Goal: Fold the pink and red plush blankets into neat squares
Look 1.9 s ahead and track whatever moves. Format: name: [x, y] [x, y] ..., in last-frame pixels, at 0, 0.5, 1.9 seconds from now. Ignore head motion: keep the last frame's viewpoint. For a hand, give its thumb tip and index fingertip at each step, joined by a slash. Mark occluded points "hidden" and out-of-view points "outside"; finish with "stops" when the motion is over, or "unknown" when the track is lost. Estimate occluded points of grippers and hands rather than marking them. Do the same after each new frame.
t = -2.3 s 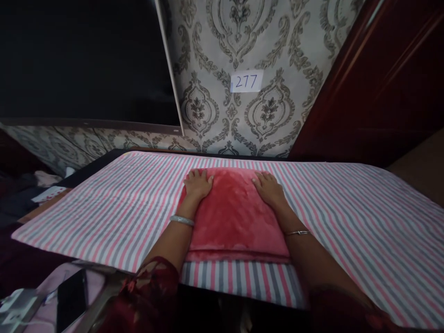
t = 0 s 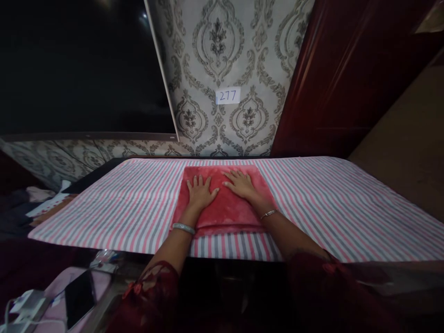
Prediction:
left hand: [217, 188]/[209, 177] [219, 202]/[212, 186] [187, 190]/[181, 188]
right hand: [224, 183]/[223, 174] [236, 204]/[237, 191] [259, 188]/[259, 188]

